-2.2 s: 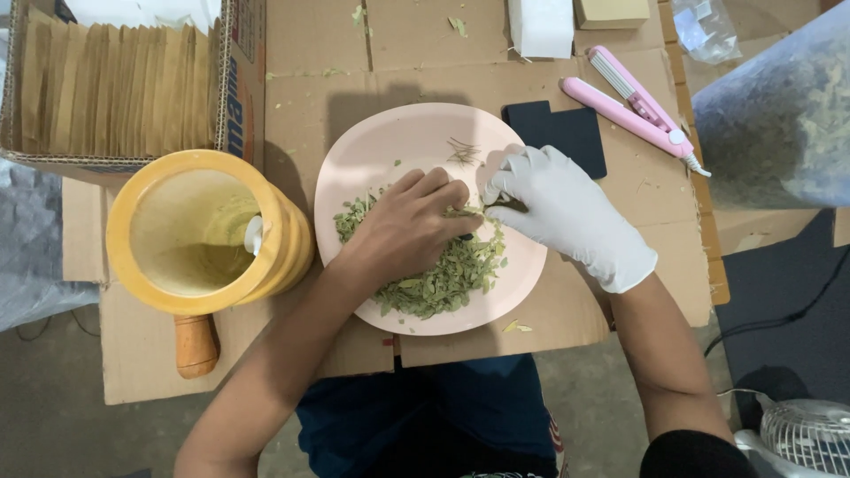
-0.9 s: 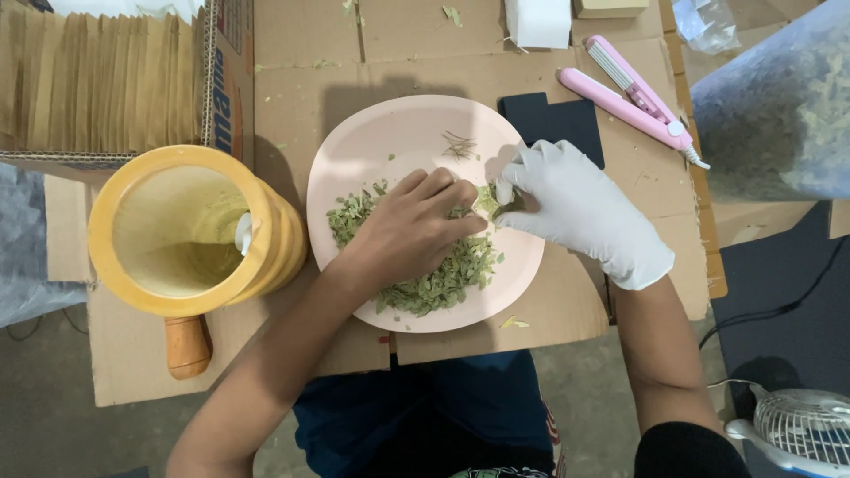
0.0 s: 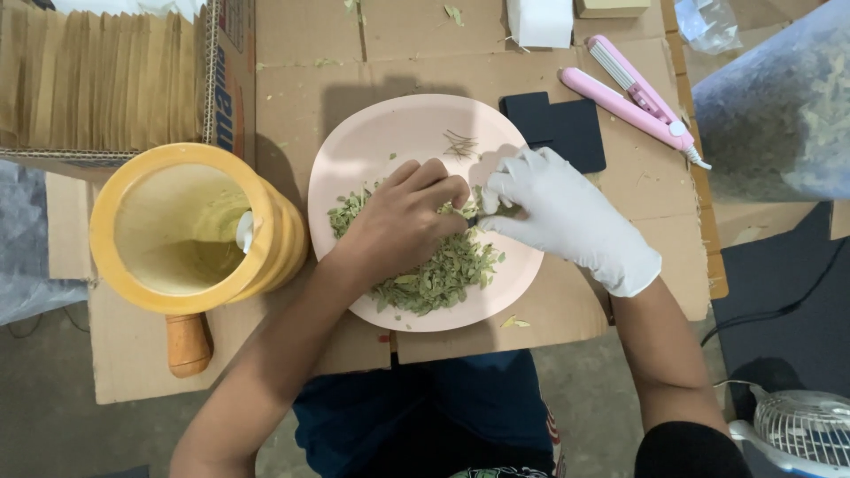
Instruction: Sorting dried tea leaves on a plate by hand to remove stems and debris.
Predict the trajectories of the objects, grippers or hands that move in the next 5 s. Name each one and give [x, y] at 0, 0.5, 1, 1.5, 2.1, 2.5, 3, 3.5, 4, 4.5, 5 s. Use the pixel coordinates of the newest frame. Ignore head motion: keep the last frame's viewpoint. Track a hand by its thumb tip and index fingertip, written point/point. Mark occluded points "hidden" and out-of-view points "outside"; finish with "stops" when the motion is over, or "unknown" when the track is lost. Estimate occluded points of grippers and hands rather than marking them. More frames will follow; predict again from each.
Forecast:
left hand: [446, 208]/[460, 230] [444, 203]/[462, 226] [446, 209]/[460, 229] [443, 214]/[464, 231] [453, 214]/[462, 231] [451, 208]/[462, 231] [446, 191]/[442, 216] [445, 200]/[452, 221] [437, 191]/[446, 214] [435, 194]/[442, 218] [437, 198]/[441, 220]
right hand: [486, 227]/[500, 206] [496, 213]/[514, 199] [494, 205]/[510, 196] [486, 222]/[499, 202] [497, 208]/[507, 200] [488, 216]/[499, 198] [485, 208]/[498, 195] [491, 201]/[507, 190] [468, 219]/[488, 194] [479, 212]/[495, 193] [466, 212]/[488, 193]

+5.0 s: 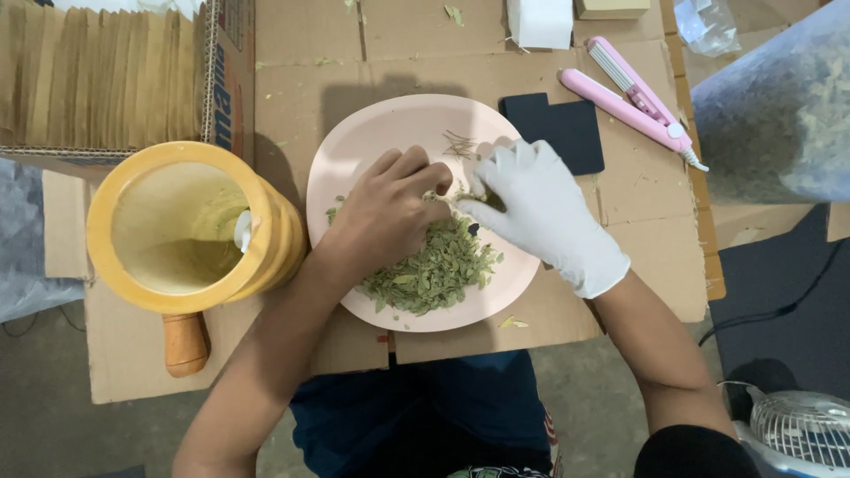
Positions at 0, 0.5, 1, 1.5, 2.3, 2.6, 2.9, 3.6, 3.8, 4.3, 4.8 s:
small clump of dried green tea leaves: [490, 200] [492, 201] [494, 202] [500, 193] [500, 194] [497, 215] [492, 227] [496, 199] [498, 194] [489, 214] [498, 194]
left hand: [435, 198]/[440, 220] [418, 192]/[433, 206] [417, 185]/[432, 205] [426, 188]/[442, 201] [439, 206]/[455, 230] [447, 214]/[461, 237] [449, 215]/[464, 237] [443, 218]/[461, 240] [444, 217]/[450, 238] [445, 217]/[444, 237] [448, 210]/[446, 226]
right hand: [464, 212]/[486, 193] [472, 199]/[479, 181] [498, 193]/[474, 192] [536, 179]/[506, 172] [491, 206]/[489, 188] [483, 236]/[492, 207] [474, 250]/[485, 215] [481, 218]/[496, 192] [471, 214]/[497, 188] [465, 232]/[485, 197] [483, 208]/[504, 184]

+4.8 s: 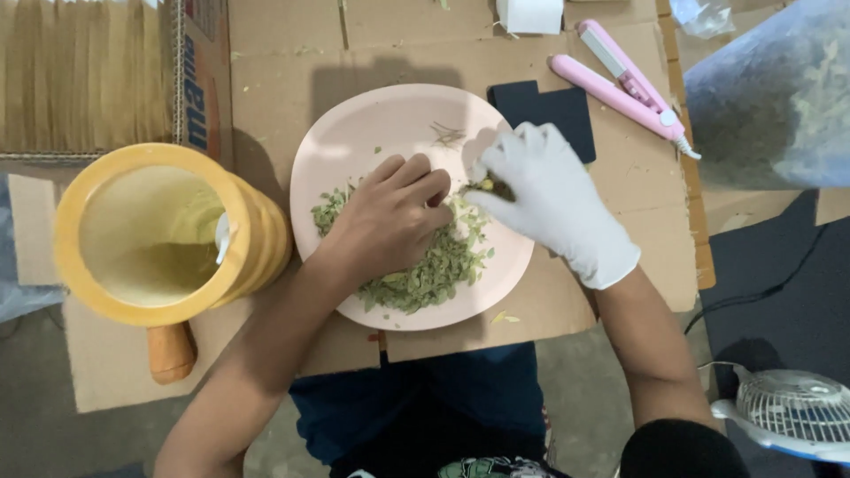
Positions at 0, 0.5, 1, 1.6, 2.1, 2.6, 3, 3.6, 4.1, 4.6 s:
small clump of dried green tea leaves: [489, 187] [493, 182] [478, 211] [481, 192] [478, 188] [481, 183] [479, 185] [482, 182] [480, 184] [465, 208]
left hand: [438, 206]/[436, 222] [433, 200]/[445, 203] [429, 207]/[444, 193] [444, 267]/[438, 264] [445, 254]/[440, 251] [444, 245]/[463, 229] [451, 244]/[462, 229] [459, 241]/[464, 221] [457, 237]/[458, 220] [421, 224]/[432, 222]
right hand: [474, 202]/[494, 177] [483, 195]/[508, 177] [472, 245]/[481, 196] [472, 236]/[493, 203] [480, 222]/[497, 201] [480, 222]/[498, 202] [487, 204]/[506, 194] [490, 205]/[510, 188] [486, 203]/[505, 192] [457, 225]/[474, 203]

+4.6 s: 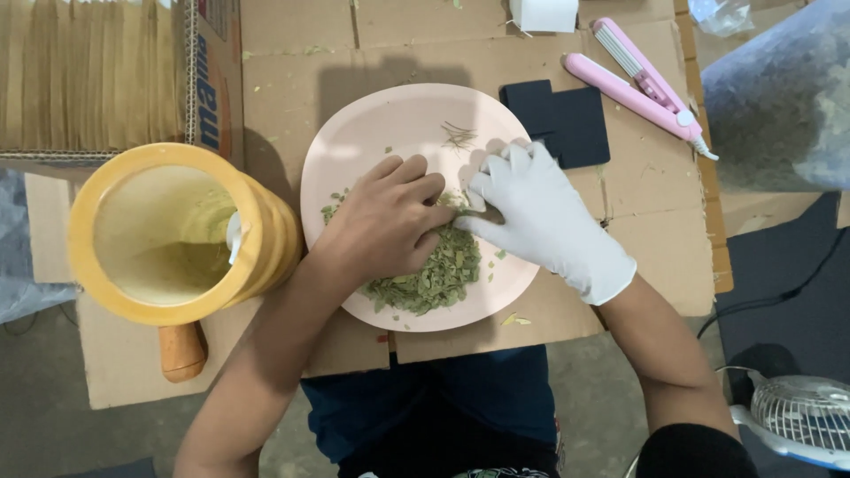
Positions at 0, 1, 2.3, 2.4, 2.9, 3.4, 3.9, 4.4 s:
large pile of dried green tea leaves: [428, 271] [426, 269] [424, 265] [422, 262] [426, 266] [425, 260] [421, 254] [422, 252]
small clump of dried green tea leaves: [475, 207] [493, 181] [488, 196] [489, 195] [494, 176] stops
left hand: [431, 223]/[442, 222] [443, 213]/[472, 197] [430, 197]/[438, 202] [415, 182]/[429, 194] [428, 199]/[434, 201] [450, 283]/[448, 238] [458, 311]/[450, 254] [454, 297]/[451, 247]
right hand: [467, 225]/[484, 202] [496, 202]/[508, 189] [489, 182]/[500, 175] [498, 173]/[469, 167] [476, 292]/[466, 217] [485, 316]/[458, 227] [478, 315]/[458, 238] [482, 311]/[469, 212]

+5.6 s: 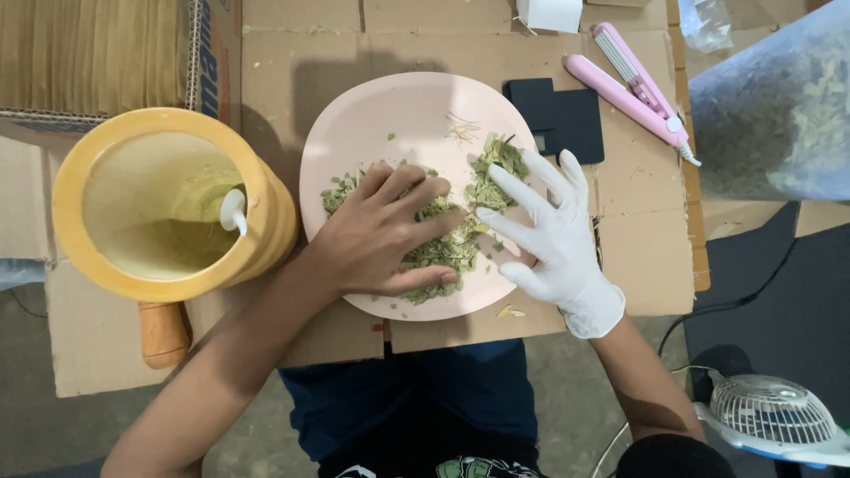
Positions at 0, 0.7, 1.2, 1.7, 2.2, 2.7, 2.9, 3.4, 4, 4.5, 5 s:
left hand: [459, 277]/[457, 223] [459, 282]/[467, 223] [465, 286]/[465, 228] [453, 248]/[447, 194] [450, 239]/[445, 196] [452, 238]/[433, 207] [449, 232]/[438, 195] [442, 220]/[434, 182] [445, 228]/[439, 186] [455, 252]/[456, 223] [454, 258]/[434, 233]
right hand: [500, 282]/[473, 215] [496, 256]/[476, 214] [494, 254]/[476, 213] [496, 257]/[476, 215] [476, 267]/[452, 194] [479, 249]/[465, 182] [465, 251]/[447, 185] [470, 248]/[456, 182] [478, 244]/[469, 184] [487, 270]/[456, 201] [494, 295]/[471, 227]

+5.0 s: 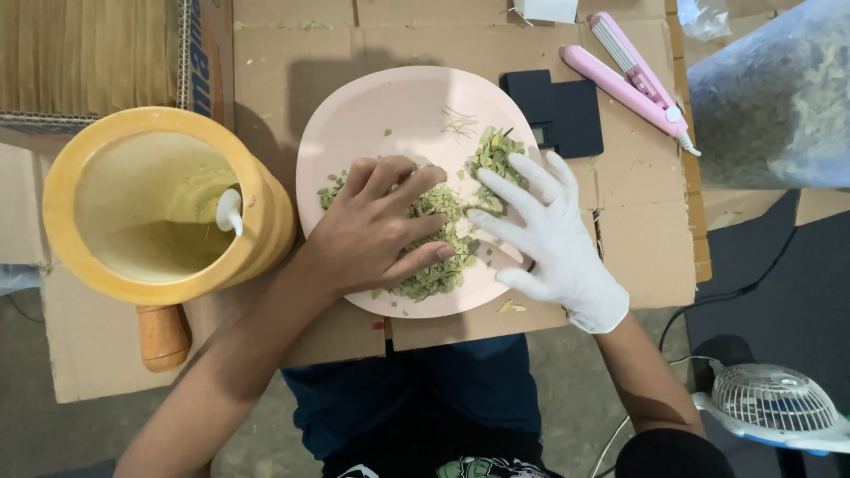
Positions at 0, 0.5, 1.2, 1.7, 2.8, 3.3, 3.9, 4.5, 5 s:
left hand: [454, 254]/[434, 229] [460, 259]/[453, 226] [461, 267]/[444, 234] [457, 271]/[447, 232] [448, 227]/[435, 203] [457, 242]/[443, 203] [460, 256]/[450, 218] [467, 285]/[441, 260] [470, 293]/[441, 261]
right hand: [496, 290]/[471, 222] [494, 292]/[471, 214] [480, 265]/[480, 222] [456, 226]/[468, 207] [487, 101]/[503, 106] [512, 237]/[494, 200] [504, 277]/[475, 240] [510, 279]/[478, 240] [501, 287]/[476, 243]

